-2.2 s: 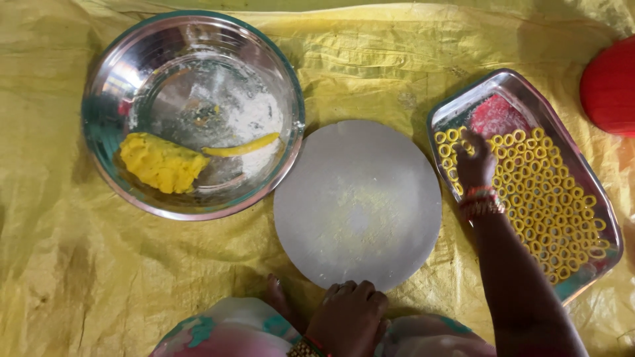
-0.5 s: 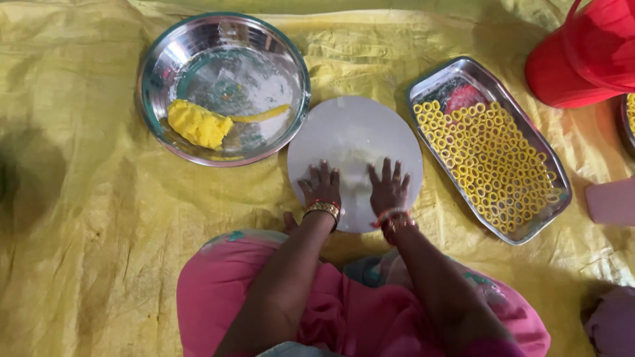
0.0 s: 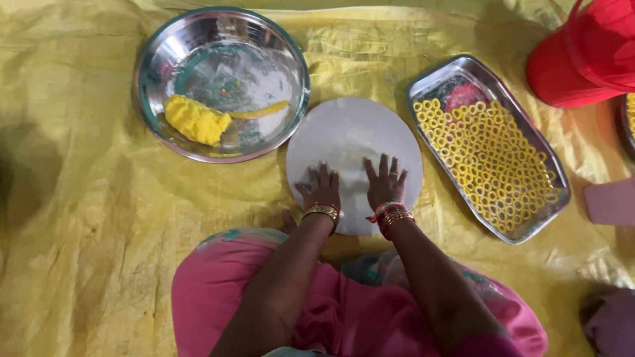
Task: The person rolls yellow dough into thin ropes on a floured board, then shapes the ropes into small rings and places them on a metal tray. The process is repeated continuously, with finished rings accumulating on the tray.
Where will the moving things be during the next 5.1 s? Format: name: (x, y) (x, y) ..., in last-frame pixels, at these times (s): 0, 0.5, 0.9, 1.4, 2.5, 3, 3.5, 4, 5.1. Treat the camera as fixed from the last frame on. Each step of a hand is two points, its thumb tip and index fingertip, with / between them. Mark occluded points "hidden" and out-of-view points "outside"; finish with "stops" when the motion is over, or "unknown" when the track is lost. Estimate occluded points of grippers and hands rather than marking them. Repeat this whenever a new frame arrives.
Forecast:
left hand: (340, 213)/(335, 173) (331, 198)/(332, 175) (331, 193)/(334, 175) (335, 220)/(344, 167) (335, 226)/(343, 165) (332, 218)/(342, 167) (332, 217)/(336, 160) (327, 178)/(333, 162) (325, 178)/(330, 161)
right hand: (379, 189)/(369, 163) (367, 194)/(409, 161) (366, 183)/(408, 159) (366, 175)/(411, 147) (354, 171)/(394, 142) (344, 185)/(377, 151) (336, 179)/(369, 147) (335, 179)/(367, 147) (360, 180)/(360, 173)

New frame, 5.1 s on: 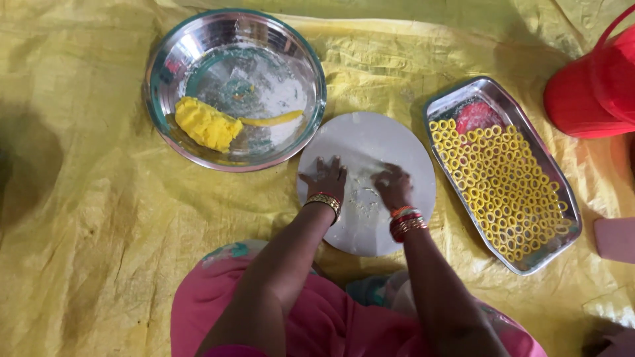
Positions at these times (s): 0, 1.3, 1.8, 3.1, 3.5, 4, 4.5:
yellow dough rope: (272, 121) (272, 121) (272, 121) (272, 121) (272, 121) (272, 121) (288, 120)
left hand: (339, 183)/(345, 165) (346, 186)/(346, 177) (378, 192)/(370, 190) (391, 187)/(377, 191) (397, 188)/(379, 191) (354, 139)/(350, 140) (275, 125)/(274, 116)
right hand: (374, 187)/(375, 179) (409, 195)/(413, 176) (427, 192)/(427, 203) (403, 189)/(394, 185) (404, 185)/(392, 190) (395, 196)/(397, 194) (389, 194)/(386, 186)

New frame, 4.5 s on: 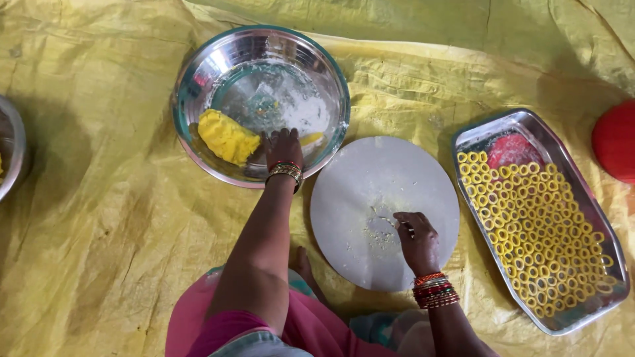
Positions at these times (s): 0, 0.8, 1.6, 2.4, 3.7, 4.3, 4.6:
yellow dough rope: (306, 141) (384, 257) hidden (398, 243) hidden (394, 236) (389, 235)
left hand: (293, 144)/(293, 135) (376, 222)/(375, 212) (381, 207)/(377, 190) (376, 213)/(369, 197) (362, 226)/(356, 203) stops
right hand: (399, 224)/(397, 216) (402, 235)/(398, 224) (383, 181)/(407, 158) (365, 209)/(381, 183) (378, 227)/(399, 201) (361, 216)/(377, 191) (354, 213)/(365, 185)

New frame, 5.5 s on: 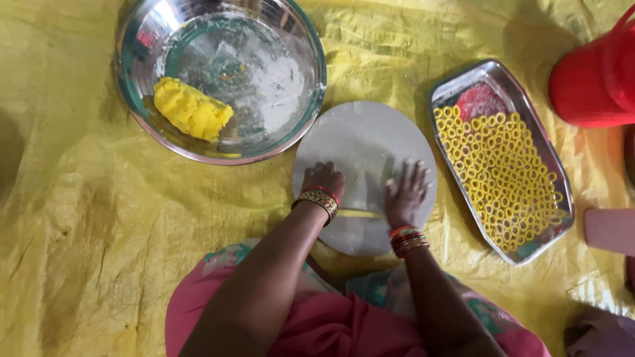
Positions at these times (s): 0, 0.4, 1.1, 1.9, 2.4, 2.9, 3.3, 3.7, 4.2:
yellow dough rope: (357, 213) (352, 210) (357, 196) (353, 190) (348, 192) (350, 189) (346, 188) (341, 193) (348, 188)
left hand: (336, 181)/(334, 180) (334, 195)/(333, 195) (333, 180)/(332, 180) (329, 179)/(325, 178) (327, 177)/(325, 177) (327, 179)/(324, 178) (328, 177)/(326, 177) (327, 175)/(324, 175) (324, 169)/(320, 167)
right hand: (387, 179)/(407, 158) (374, 174)/(395, 152) (402, 162)/(420, 144) (382, 169)/(401, 146) (363, 171)/(384, 145) (365, 168)/(386, 141) (353, 156)/(373, 130) (344, 175)/(364, 149) (374, 191)/(394, 167)

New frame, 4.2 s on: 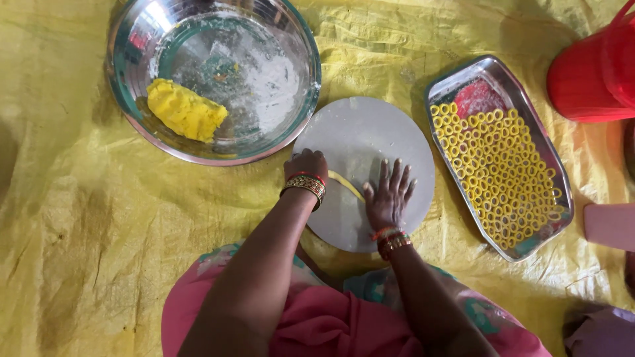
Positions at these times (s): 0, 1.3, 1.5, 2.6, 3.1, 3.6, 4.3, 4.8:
yellow dough rope: (343, 181) (349, 178) (344, 174) (343, 167) (340, 167) (346, 170) (340, 162) (339, 159)
left hand: (319, 162)/(315, 160) (317, 164)/(313, 161) (318, 162)/(315, 160) (316, 160)/(312, 158) (315, 162)/(311, 159) (308, 144)/(307, 142) (306, 153)/(304, 147) (305, 153)/(304, 146)
right hand: (369, 184)/(389, 159) (392, 157)/(418, 135) (369, 170)/(391, 145) (365, 152)/(385, 131) (352, 143)/(372, 120) (387, 184)/(404, 160) (371, 180)/(386, 152) (366, 181)/(378, 153)

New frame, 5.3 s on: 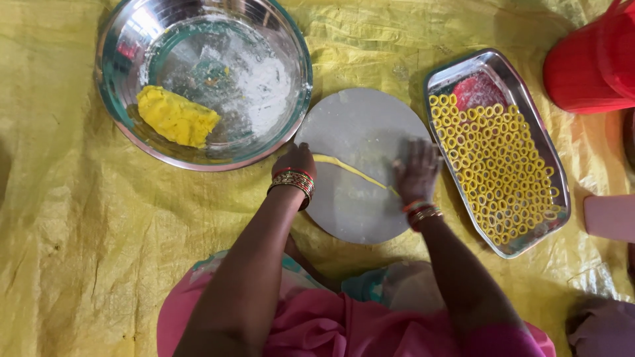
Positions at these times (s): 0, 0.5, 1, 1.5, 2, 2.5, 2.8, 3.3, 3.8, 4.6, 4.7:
small yellow dough ring piece: hidden (407, 182) (414, 180) (390, 212) (379, 204) (376, 200) (373, 201) (378, 206) (379, 217) (379, 210) (376, 209)
left hand: (305, 159)/(303, 152) (314, 151)/(312, 145) (347, 170)/(347, 147) (392, 219)/(385, 207) (362, 203)/(368, 192) (364, 202)/(369, 200) (361, 203)/(363, 202) (363, 212)/(362, 197) (377, 214)/(376, 206) (372, 203)/(370, 198) (370, 199)/(367, 195)
right hand: (395, 165)/(413, 142) (411, 190)/(417, 181) (421, 185)/(415, 181) (400, 218)/(394, 207) (405, 221)/(391, 216) (386, 219)/(382, 208) (390, 224)/(383, 213) (383, 216)/(385, 206) (391, 217)/(379, 218) (395, 210)/(386, 204) (395, 217)/(386, 204)

